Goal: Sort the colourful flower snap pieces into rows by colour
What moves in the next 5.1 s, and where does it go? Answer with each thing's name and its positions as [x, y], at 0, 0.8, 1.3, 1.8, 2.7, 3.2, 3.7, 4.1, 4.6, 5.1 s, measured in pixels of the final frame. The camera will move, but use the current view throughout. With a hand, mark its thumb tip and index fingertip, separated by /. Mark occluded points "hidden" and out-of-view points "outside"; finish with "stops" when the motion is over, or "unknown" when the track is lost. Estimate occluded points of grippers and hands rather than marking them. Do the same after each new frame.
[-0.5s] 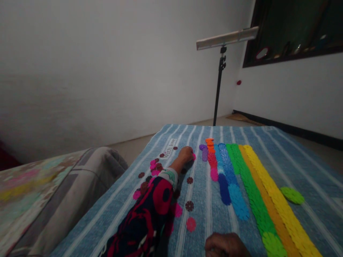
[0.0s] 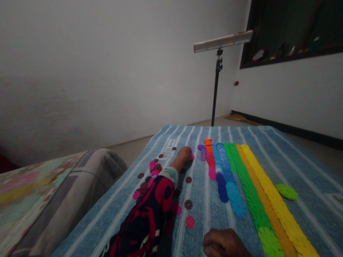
pink flower snap piece: [192, 156] [212, 174] [214, 177] [213, 178] [215, 181] stops
left hand: [191, 160]/[192, 156] [208, 176]/[209, 174] [211, 179]/[213, 176] [210, 180]/[210, 177] [185, 191]/[186, 194] [175, 197]/[177, 202] unknown
right hand: [208, 254]/[204, 256] [208, 251]/[203, 254] [208, 251]/[204, 256] [208, 250]/[206, 256] [210, 252]/outside [208, 247]/[211, 256] [209, 246]/[212, 255] [211, 249]/[212, 256] stops

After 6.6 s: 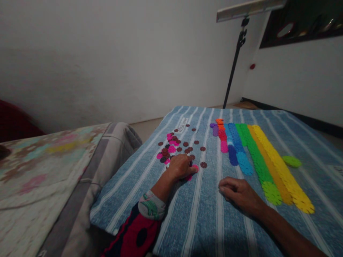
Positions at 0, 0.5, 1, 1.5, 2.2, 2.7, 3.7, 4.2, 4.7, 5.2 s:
coral pink flower snap piece: [195, 168] [196, 168] [197, 168] [194, 162] [194, 162] [211, 153] [223, 148] [224, 149] [225, 154] [225, 154]
left hand: [196, 170]/[192, 164] [196, 170]/[195, 168] [196, 171]/[200, 171] [194, 162]/[194, 164] [194, 163]/[191, 167] [211, 154]/[210, 157] [220, 152]/[221, 147] [221, 151]/[222, 151] [200, 152]/[201, 153] [174, 165]/[176, 167]

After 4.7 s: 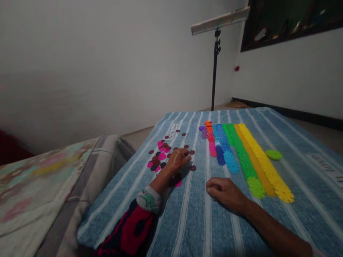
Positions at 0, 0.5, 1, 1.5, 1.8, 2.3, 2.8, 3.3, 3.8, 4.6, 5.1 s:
left hand: [188, 157]/[190, 158] [163, 173]/[166, 176] [160, 172]/[163, 172] [161, 160]/[161, 159] [164, 160]/[164, 158] [163, 161]/[164, 157] [162, 160]/[160, 160] [164, 160]/[161, 160] [163, 160]/[162, 160] [162, 160]/[164, 159] unknown

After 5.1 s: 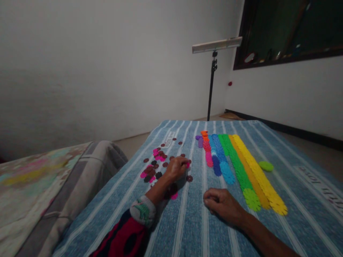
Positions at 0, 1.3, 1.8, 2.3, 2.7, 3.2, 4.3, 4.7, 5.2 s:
right hand: [207, 203]/[206, 206] [207, 204]/[206, 207] [206, 205]/[207, 211] stops

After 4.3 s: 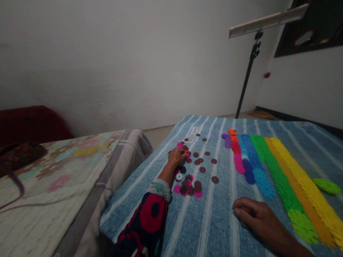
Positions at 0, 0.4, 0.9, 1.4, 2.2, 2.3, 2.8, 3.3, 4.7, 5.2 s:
pink flower snap piece: hidden hidden hidden hidden [184, 153] [184, 153] [197, 152] [239, 165] [241, 174] [241, 174]
left hand: [187, 154]/[185, 156] [184, 154]/[186, 155] [187, 156]/[188, 155] [190, 156]/[187, 156] [186, 155]/[186, 152] [185, 154]/[185, 152] [198, 155]/[199, 156] [234, 168]/[239, 168] [236, 174]/[238, 166] [215, 162]/[216, 158]

